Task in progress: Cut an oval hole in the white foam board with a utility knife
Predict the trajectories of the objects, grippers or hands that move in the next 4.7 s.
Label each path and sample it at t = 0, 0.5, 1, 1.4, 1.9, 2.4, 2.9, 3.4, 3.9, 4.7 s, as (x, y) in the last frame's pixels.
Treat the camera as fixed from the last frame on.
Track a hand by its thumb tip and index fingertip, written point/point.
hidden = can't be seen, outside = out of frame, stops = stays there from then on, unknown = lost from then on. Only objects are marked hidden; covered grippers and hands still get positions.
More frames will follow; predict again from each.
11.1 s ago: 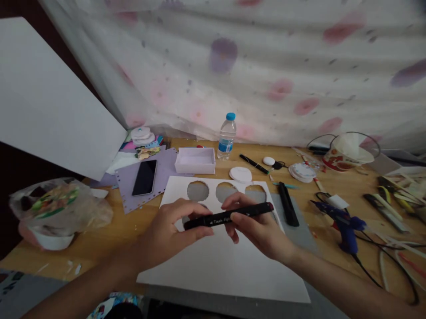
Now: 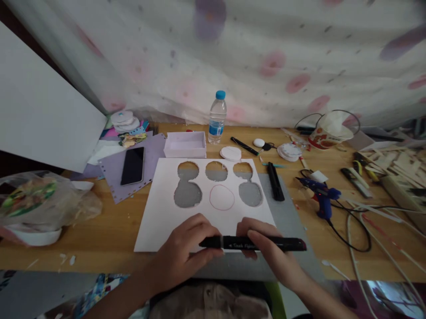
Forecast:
black marker pen with red ink: (254, 243) (261, 286) (244, 271) (225, 245) (214, 250) (212, 263) (259, 177) (271, 176) stops
large black utility knife: (275, 181) (275, 181) (275, 181) (275, 181) (275, 181) (275, 181) (275, 181) (274, 179) (245, 185) (269, 191)
left hand: (221, 251)/(221, 243) (231, 297)/(213, 285) (225, 290)/(206, 281) (211, 258)/(195, 265) (201, 197)/(233, 218) (207, 214)/(232, 237) (196, 222)/(198, 201) (192, 246)/(199, 220) stops
right hand: (245, 230)/(248, 253) (259, 273)/(267, 285) (240, 261)/(234, 277) (242, 256)/(227, 239) (234, 260)/(210, 253) (227, 277)/(210, 266) (261, 184)/(259, 175) (277, 187)/(280, 182) (249, 189)/(252, 184) (267, 197)/(264, 197)

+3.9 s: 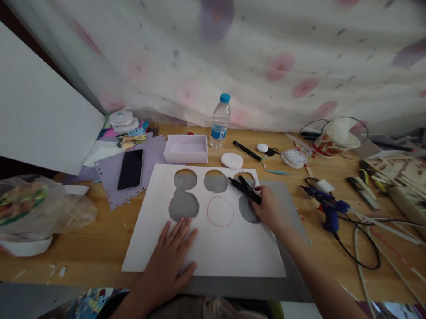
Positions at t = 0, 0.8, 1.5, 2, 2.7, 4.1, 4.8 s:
large black utility knife: (248, 192) (273, 201) (260, 215) (248, 204) (248, 204) (249, 204) (252, 207)
left hand: (190, 260)/(199, 231) (189, 257)/(199, 230) (229, 248)/(233, 221) stops
right hand: (252, 197)/(254, 192) (272, 209)/(269, 208) (266, 228)/(255, 206) (252, 213)/(244, 200) (255, 213)/(242, 201) (258, 212)/(244, 200) (261, 216)/(246, 202)

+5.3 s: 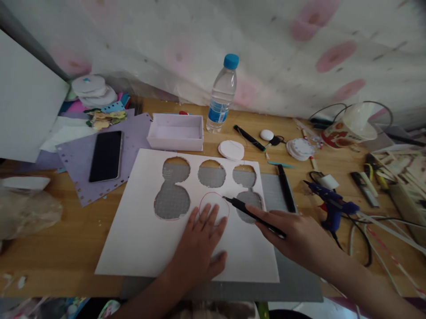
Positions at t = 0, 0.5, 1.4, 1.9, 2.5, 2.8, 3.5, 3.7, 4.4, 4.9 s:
large black utility knife: (255, 217) (255, 220) (258, 230) (258, 234) (256, 239) (260, 236) (259, 241) (258, 242) (257, 248) (254, 255)
right hand: (262, 223)/(246, 206) (261, 226)/(247, 207) (264, 237)/(251, 218) (264, 240)/(250, 220) (260, 249)/(247, 223) (258, 246)/(251, 221) (242, 220)/(239, 215) (241, 221)/(238, 216) (242, 224)/(239, 220) (238, 227)/(236, 223)

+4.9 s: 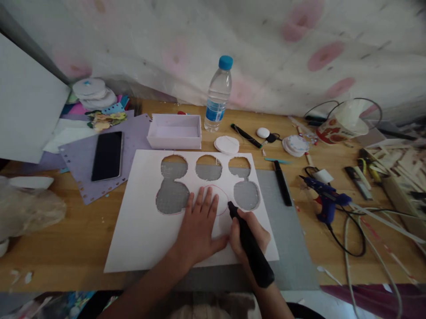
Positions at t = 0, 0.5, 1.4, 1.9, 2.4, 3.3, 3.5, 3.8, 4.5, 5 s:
large black utility knife: (252, 245) (299, 247) (255, 241) (250, 249) (250, 248) (249, 243) (251, 244) (255, 243) (259, 233) (267, 229)
left hand: (226, 233)/(218, 197) (224, 234)/(219, 197) (204, 241)/(198, 206) stops
right hand: (236, 220)/(235, 216) (268, 221)/(268, 217) (227, 225)/(226, 221) (222, 234)/(221, 230) (222, 233)/(221, 228) (221, 233)/(217, 229) (224, 231)/(219, 227) (226, 231)/(222, 226) (234, 229)/(230, 225) (240, 214)/(233, 208)

